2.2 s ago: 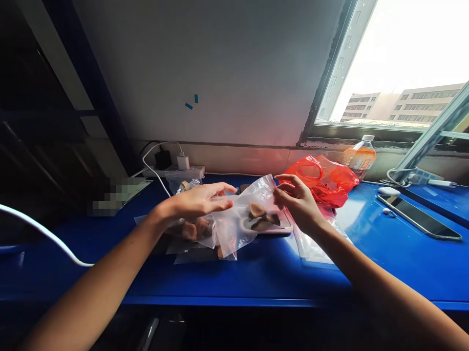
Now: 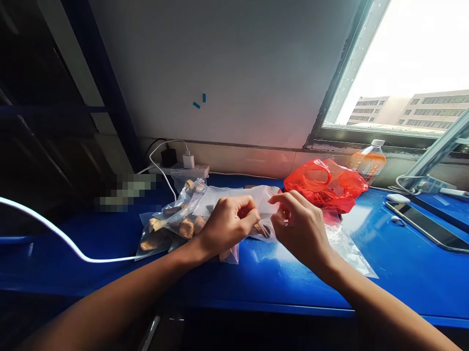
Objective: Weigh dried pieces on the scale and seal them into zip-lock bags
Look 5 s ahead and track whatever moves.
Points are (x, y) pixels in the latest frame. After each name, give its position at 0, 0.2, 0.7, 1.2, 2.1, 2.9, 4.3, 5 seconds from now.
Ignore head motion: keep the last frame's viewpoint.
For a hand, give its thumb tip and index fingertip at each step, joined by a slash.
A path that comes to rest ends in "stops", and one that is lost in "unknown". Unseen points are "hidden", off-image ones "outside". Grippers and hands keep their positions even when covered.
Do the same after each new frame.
clear zip-lock bag: (258, 213) (260, 213) (303, 172) (435, 156) hidden (412, 113) (299, 241) (303, 252)
left hand: (261, 212)/(256, 225) (264, 217)/(257, 230) (291, 164)/(287, 175) (343, 160)/(331, 166) (302, 162)/(306, 158) (296, 187)/(291, 181) (266, 205)/(268, 209) (269, 208)/(264, 217)
right hand: (277, 214)/(266, 206) (266, 225)/(260, 198) (337, 195)/(333, 174) (413, 194)/(416, 189) unknown

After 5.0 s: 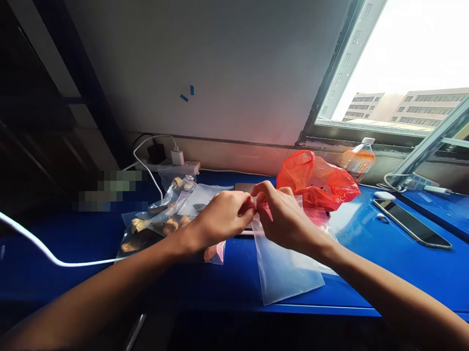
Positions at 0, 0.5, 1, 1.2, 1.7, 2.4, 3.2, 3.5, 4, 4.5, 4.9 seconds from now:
clear zip-lock bag: (286, 255) (291, 276) (283, 249) (300, 250) (332, 248) stops
clear zip-lock bag: (202, 200) (202, 200) (202, 200) (202, 200) (209, 207) (200, 196) (249, 244) (246, 252) (247, 252) (248, 251) (247, 255)
left hand: (254, 211)/(250, 220) (254, 230)/(251, 240) (243, 220)/(241, 227) (253, 220)/(254, 226) (214, 193)/(209, 194) (197, 184)/(204, 170) (242, 223)/(251, 221) (248, 222)/(249, 223) (251, 223)/(247, 226) (253, 226)/(260, 228) (254, 228)/(260, 232)
right hand: (264, 214)/(254, 202) (291, 218)/(296, 207) (313, 201)/(311, 195) (303, 202)/(303, 197) (329, 213)/(328, 214) (280, 197)/(277, 197) (269, 213)/(260, 211) (260, 230)/(254, 222) (257, 226)/(260, 215) (262, 221)/(263, 209) (260, 227)/(265, 214)

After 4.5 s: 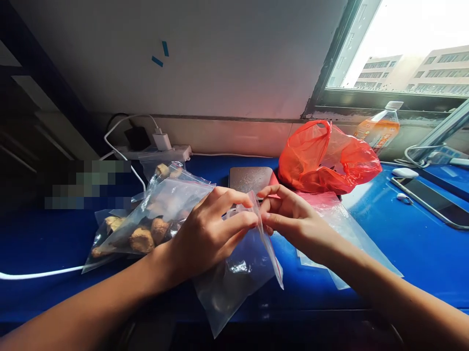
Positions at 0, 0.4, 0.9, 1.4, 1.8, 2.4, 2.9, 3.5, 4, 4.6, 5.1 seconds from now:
clear zip-lock bag: (236, 268) (234, 275) (243, 284) (233, 315) (252, 289) hidden (436, 130) (392, 106) outside (266, 174) (254, 177)
left hand: (248, 220)/(258, 223) (249, 222)/(257, 228) (251, 226)/(258, 230) (252, 218)/(243, 213) (235, 202)/(224, 210) outside/(437, 25) (248, 153)/(254, 163) (194, 162)/(198, 164) (205, 172)/(207, 150) (223, 182)/(219, 182) (211, 178)/(208, 177)
right hand: (259, 215)/(261, 198) (257, 222)/(264, 204) (276, 215)/(272, 221) (275, 236)/(273, 242) (301, 220)/(315, 226) (396, 194)/(364, 186) (417, 158)/(435, 145) (415, 111)/(410, 107) outside (297, 177)/(295, 174) (288, 195)/(283, 189)

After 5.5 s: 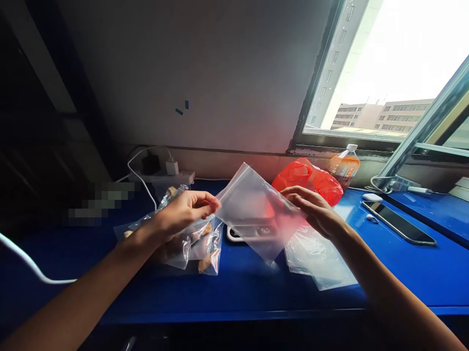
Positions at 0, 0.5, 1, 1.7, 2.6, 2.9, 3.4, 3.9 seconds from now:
clear zip-lock bag: (258, 213) (257, 234) (254, 251) (261, 259) (250, 234) (245, 212) (256, 227) (337, 255)
clear zip-lock bag: (172, 246) (172, 246) (172, 246) (172, 246) (172, 246) (172, 246) (172, 246) (176, 235)
left hand: (223, 208)/(219, 207) (230, 215)/(228, 203) (230, 207)/(226, 199) (231, 219)/(231, 225) (215, 207)/(217, 217) (209, 194)/(212, 204) (217, 204)/(223, 203) (203, 208)/(210, 206)
right hand: (289, 200)/(280, 198) (258, 206)/(248, 188) (239, 208)/(226, 194) (248, 214)/(235, 196) (288, 188)/(289, 180) (286, 213)/(276, 201) (294, 191)/(296, 201) (318, 214)/(320, 221)

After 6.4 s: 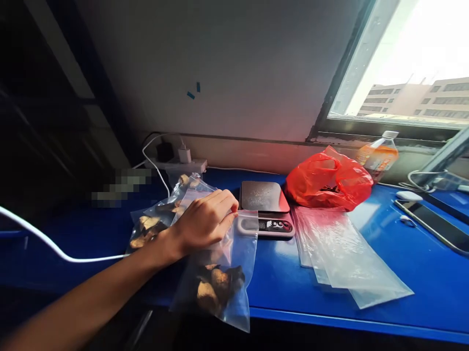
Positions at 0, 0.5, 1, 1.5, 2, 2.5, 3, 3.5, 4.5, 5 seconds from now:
clear zip-lock bag: (218, 271) (214, 279) (231, 250) (230, 284) (226, 257) (221, 249) (240, 263) (297, 162) (354, 165) (339, 154)
left hand: (233, 213)/(233, 217) (233, 216)/(231, 219) (244, 202)/(251, 209) (253, 225)/(260, 234) (254, 219)/(257, 224) (242, 206)/(241, 206) (233, 213)/(225, 209) (293, 110)/(270, 122) (280, 170)/(287, 170) (209, 177)/(214, 181)

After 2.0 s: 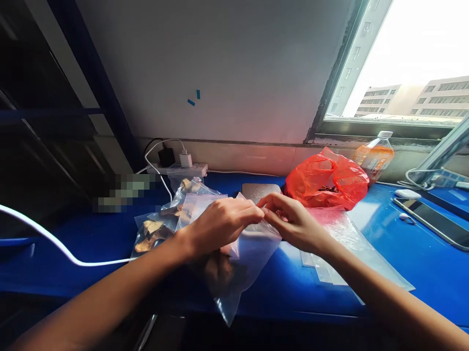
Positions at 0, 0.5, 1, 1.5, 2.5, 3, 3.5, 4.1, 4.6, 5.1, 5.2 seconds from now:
clear zip-lock bag: (231, 258) (226, 250) (245, 263) (289, 165) (348, 164) (337, 155) (357, 116) (266, 187) (254, 207) (262, 230) (264, 233)
left hand: (257, 220)/(260, 225) (244, 208)/(244, 208) (236, 215)/(228, 212) (286, 116)/(267, 128) (280, 172)/(286, 171) (212, 181)/(217, 184) (231, 196)/(237, 193) (228, 191)/(229, 189) (222, 190)/(225, 182) (232, 204)/(233, 192) (233, 205)/(232, 190)
right hand: (263, 211)/(262, 215) (256, 217)/(268, 228) (266, 206)/(280, 221) (329, 241)/(312, 232) (363, 167)/(366, 167) (345, 147)/(349, 150) (416, 107)/(382, 113) (308, 179)/(306, 172) (281, 216)/(273, 194) (277, 203)/(274, 204) (278, 202)/(278, 202)

